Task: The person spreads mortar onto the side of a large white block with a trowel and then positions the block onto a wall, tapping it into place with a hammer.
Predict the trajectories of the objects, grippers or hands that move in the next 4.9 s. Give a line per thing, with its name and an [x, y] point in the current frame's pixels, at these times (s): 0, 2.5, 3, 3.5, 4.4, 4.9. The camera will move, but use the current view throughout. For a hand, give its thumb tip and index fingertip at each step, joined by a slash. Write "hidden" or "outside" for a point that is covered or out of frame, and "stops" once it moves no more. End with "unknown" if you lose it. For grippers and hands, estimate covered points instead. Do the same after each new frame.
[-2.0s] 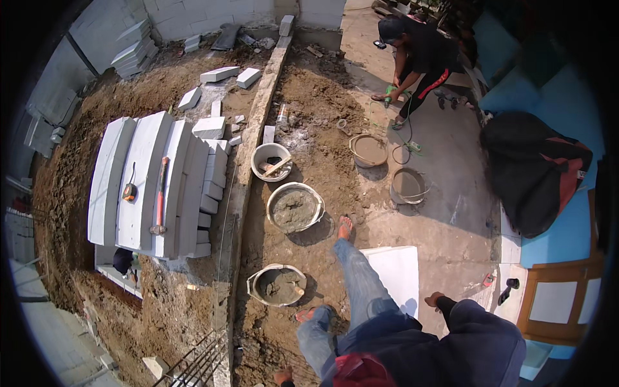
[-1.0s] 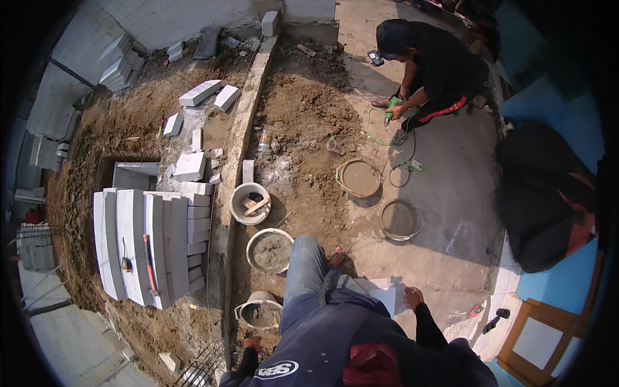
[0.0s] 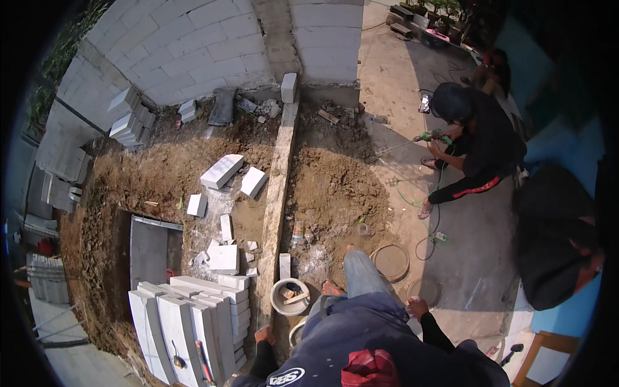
small white block offcut: [289, 87] [300, 99] [262, 132] [242, 142] stops
left hand: [272, 324]/[272, 325] [296, 96]/[282, 91] [260, 114]/[245, 120] [300, 130]/[286, 135] [392, 143]/[399, 153] [422, 161]/[417, 157]

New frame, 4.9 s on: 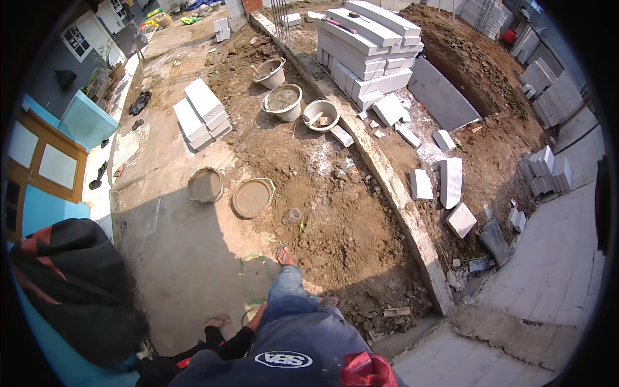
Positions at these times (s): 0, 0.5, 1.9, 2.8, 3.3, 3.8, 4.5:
white bucket holding tools: [320, 116] [320, 116] [308, 119] [224, 69] [218, 78] [214, 85] [212, 83]
left hand: [267, 299]/[277, 308] [240, 249]/[238, 258] [165, 194]/[165, 213] [195, 104]/[181, 113] [201, 102]/[182, 112] stops
right hand: [362, 339]/[358, 344] [396, 289]/[397, 288] [321, 146]/[322, 149] [236, 80]/[236, 85] [226, 85]/[228, 88] [221, 90]/[224, 93] [211, 93]/[218, 103]

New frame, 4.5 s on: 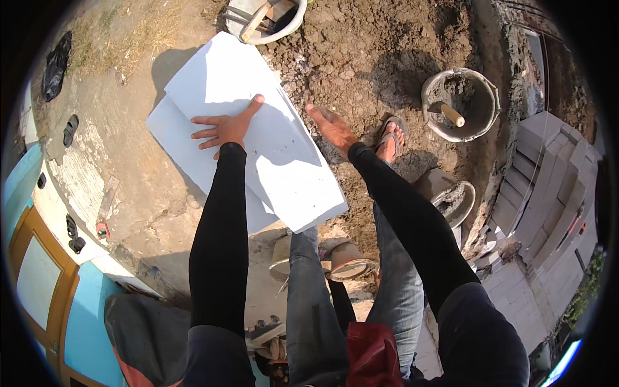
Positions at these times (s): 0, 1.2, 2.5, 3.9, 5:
large white block: [259, 135] [312, 256] [260, 174] [277, 156] [200, 105]
left hand: [261, 99]/[193, 125] [305, 322]/[290, 303] [216, 208]/[213, 101] [203, 209]/[186, 122] unknown
right hand: [308, 107]/[314, 108] [352, 298]/[357, 262] [339, 311]/[324, 295] [247, 313]/[256, 302] [265, 281]/[267, 280]

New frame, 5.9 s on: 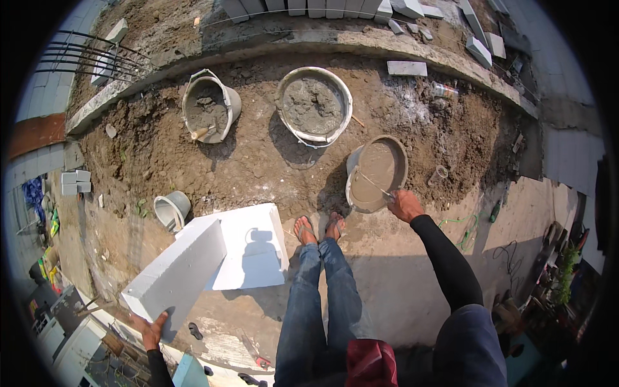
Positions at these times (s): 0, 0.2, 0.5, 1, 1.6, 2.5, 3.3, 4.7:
large white block: [179, 271] [177, 278] [172, 276] [170, 275] [178, 273] [189, 276] [173, 286] [171, 311]
gray bucket of smooth wet mortar: [377, 174] [369, 151] [372, 145] stops
wooden-handled trowel: [206, 130] [206, 130] [206, 130] [206, 130] [213, 157] [363, 166] [268, 207] [205, 277]
left hand: [162, 315]/[133, 304] [168, 319]/[139, 305] [167, 320]/[134, 307] [163, 315]/[134, 313] [157, 311]/[136, 313] [168, 319]/[141, 323] [161, 305]/[133, 305] [184, 333]/[149, 328]
right hand: [390, 205]/[395, 200] [384, 178]/[391, 173] [416, 113]/[427, 110] [212, 125]/[227, 137] [235, 173]/[232, 180] [371, 176]/[372, 185] [295, 221]/[305, 228] [231, 288]/[231, 279]

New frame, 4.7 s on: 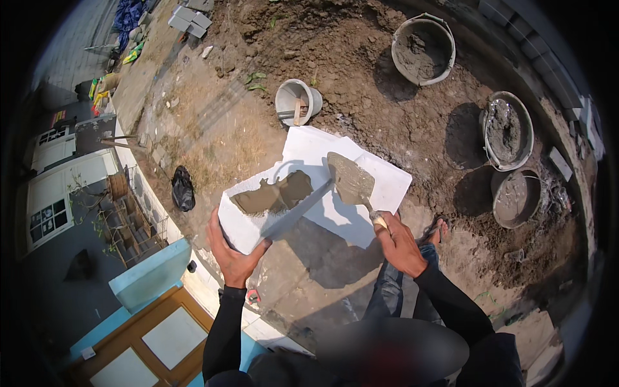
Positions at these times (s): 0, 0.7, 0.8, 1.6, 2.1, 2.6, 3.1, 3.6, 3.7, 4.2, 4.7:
large white block: [274, 203] [285, 222] [284, 224] [287, 221] [287, 226] [297, 214] [320, 189] [319, 195] [316, 195] [312, 197] [280, 203]
wooden-handled trowel: [363, 196] [319, 246] [319, 264] [331, 223] [348, 186] [407, 204] [509, 217] [495, 205] [499, 214] [507, 215] [410, 155]
left hand: [267, 239]/[222, 205] [286, 258]/[239, 229] [289, 258]/[240, 230] [284, 264]/[236, 231] [280, 274]/[230, 242] [280, 263]/[233, 231] [300, 231]/[252, 203] [293, 250]/[237, 219] [292, 253]/[233, 220] [290, 252]/[240, 214] [262, 257]/[208, 221]
right hand: [378, 228]/[379, 218] [343, 245]/[349, 269] [344, 260]/[352, 283] [361, 241]/[369, 231] [365, 192]/[374, 200] [418, 207]/[420, 217] [502, 229]/[505, 232] [502, 213]/[501, 217] [501, 219]/[494, 224] [503, 228]/[498, 234] [417, 176]/[418, 175]

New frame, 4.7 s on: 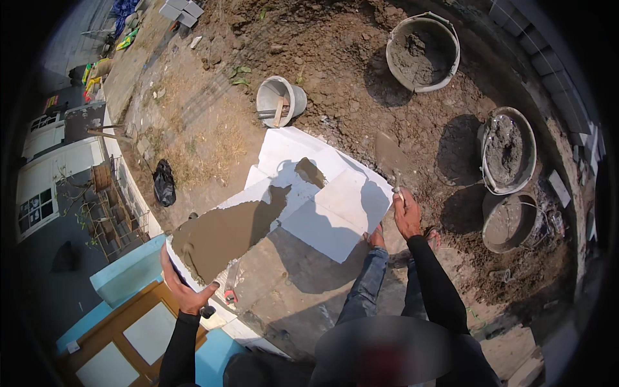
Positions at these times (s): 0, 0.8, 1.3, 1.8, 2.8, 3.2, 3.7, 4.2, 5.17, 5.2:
large white block: [242, 224] [254, 241] [271, 247] [263, 247] [266, 254] [271, 256] [274, 247] [270, 246] [274, 239] [273, 239]
wooden-handled trowel: [394, 172] [369, 172] [361, 180] [355, 172] [307, 236] [329, 232] [348, 176] [334, 214] [373, 224] [375, 222]
left hand: [220, 283]/[167, 241] [204, 293]/[174, 271] [232, 322]/[214, 305] [215, 302]/[195, 287] [261, 304]/[206, 283] [264, 308]/[211, 288] [224, 324]/[202, 295] [218, 321]/[202, 291] [235, 302]/[197, 284] [238, 302]/[197, 283]
right hand: [400, 196]/[401, 195] [372, 197]/[377, 191] [374, 189]/[369, 199] [371, 173]/[367, 187] [336, 245]/[338, 264] [355, 244]/[363, 240] [362, 179]/[369, 186] [361, 211]/[367, 228] [394, 228]/[392, 242] [394, 223]/[391, 237]

